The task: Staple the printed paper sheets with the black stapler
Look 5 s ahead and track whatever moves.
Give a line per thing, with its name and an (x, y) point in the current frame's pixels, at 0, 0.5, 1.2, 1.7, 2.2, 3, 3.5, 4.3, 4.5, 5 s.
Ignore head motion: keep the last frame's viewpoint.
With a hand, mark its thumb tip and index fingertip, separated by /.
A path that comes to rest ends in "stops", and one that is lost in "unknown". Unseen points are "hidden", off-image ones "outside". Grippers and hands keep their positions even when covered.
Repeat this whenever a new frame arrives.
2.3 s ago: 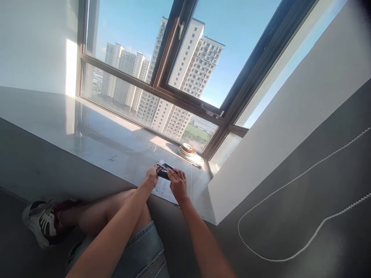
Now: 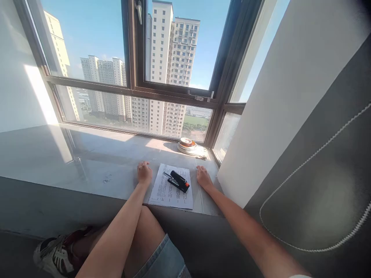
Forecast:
left hand: (146, 169)/(149, 164) (152, 165)/(154, 165) (150, 168)/(153, 168) (161, 164)/(163, 162) (168, 172)/(172, 170) (168, 178)/(172, 175) (168, 177)/(170, 174) (171, 178)/(172, 177) (170, 177)/(172, 175) (171, 179)/(170, 175)
right hand: (199, 172)/(196, 169) (200, 173)/(196, 173) (200, 173)/(196, 173) (201, 174)/(196, 174) (189, 173)/(186, 170) (189, 186)/(182, 177) (190, 186)/(183, 177) (190, 185)/(183, 177) (190, 186)/(183, 178) (189, 188)/(181, 174)

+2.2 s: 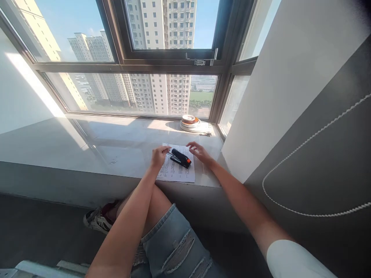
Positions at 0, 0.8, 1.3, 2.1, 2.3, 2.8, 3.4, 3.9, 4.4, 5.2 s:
black stapler: (180, 158) (182, 155) (183, 156) (183, 156) (183, 156) (184, 155) (186, 160) (201, 164) stops
left hand: (169, 150)/(172, 147) (170, 156)/(173, 153) (170, 155)/(172, 152) (172, 155)/(174, 154) (172, 155)/(174, 153) (172, 156)/(171, 152) (169, 154)/(169, 152) (160, 152)/(160, 152) (157, 160)/(160, 161) (178, 169)/(180, 176)
right hand: (190, 149)/(187, 146) (190, 161)/(183, 154) (191, 161)/(183, 154) (191, 161)/(183, 154) (191, 161)/(183, 154) (189, 163)/(181, 151) (189, 167)/(185, 159) (212, 145)/(206, 146) (191, 151)/(196, 145) (147, 144)/(150, 137)

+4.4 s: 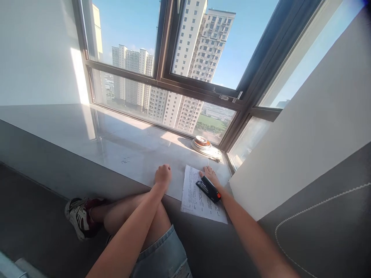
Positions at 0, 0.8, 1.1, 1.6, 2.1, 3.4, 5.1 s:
black stapler: (209, 189) (209, 189) (209, 189) (209, 189) (191, 175) (189, 176) hidden
printed paper sheets: (202, 196) (202, 196) (202, 196) (202, 196) (202, 196) (202, 196) (185, 180)
left hand: (167, 172)/(170, 174) (191, 187)/(192, 196) (188, 188)/(190, 194) (177, 174)/(181, 179) (175, 172)/(179, 173) (173, 161)/(177, 162) (173, 173)/(173, 171)
right hand: (200, 172)/(204, 168) (159, 153)/(163, 147) (166, 156)/(171, 150) (189, 164)/(191, 160) (190, 175)/(191, 172) (190, 179)/(190, 173) unknown

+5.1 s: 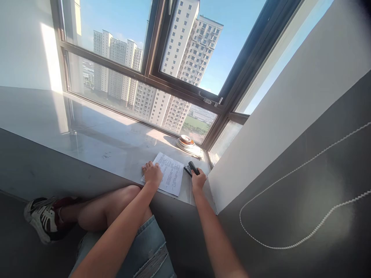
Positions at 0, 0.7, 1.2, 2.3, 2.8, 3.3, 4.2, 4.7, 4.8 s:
left hand: (157, 168)/(157, 167) (160, 163)/(162, 162) (153, 162)/(157, 163) (156, 162)/(157, 160) (164, 160)/(160, 157) (177, 170)/(173, 165) (170, 177)/(168, 167) (172, 172)/(167, 169) (165, 161)/(163, 163)

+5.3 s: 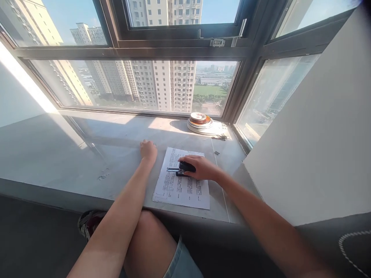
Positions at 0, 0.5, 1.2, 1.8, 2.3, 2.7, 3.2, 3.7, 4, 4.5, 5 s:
left hand: (153, 145)/(154, 146) (155, 146)/(158, 143) (166, 159)/(170, 158) (166, 167)/(169, 164) (172, 167)/(174, 165) (172, 168)/(175, 165) (170, 169)/(170, 163) (175, 173)/(171, 163) (175, 172)/(170, 163) (176, 173)/(177, 169) (171, 172)/(174, 171)

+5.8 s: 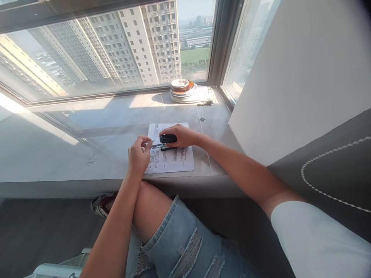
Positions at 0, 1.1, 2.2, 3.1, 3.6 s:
black stapler: (168, 141) (168, 141) (165, 141) (185, 146) (185, 146)
left hand: (150, 143)/(152, 141) (156, 147)/(157, 144) (162, 146)/(156, 141) (149, 148)/(156, 153) (154, 163)/(153, 173)
right hand: (167, 146)/(160, 139) (167, 146)/(160, 138) (163, 146)/(158, 139) (197, 116)/(195, 117) (165, 128)/(167, 119)

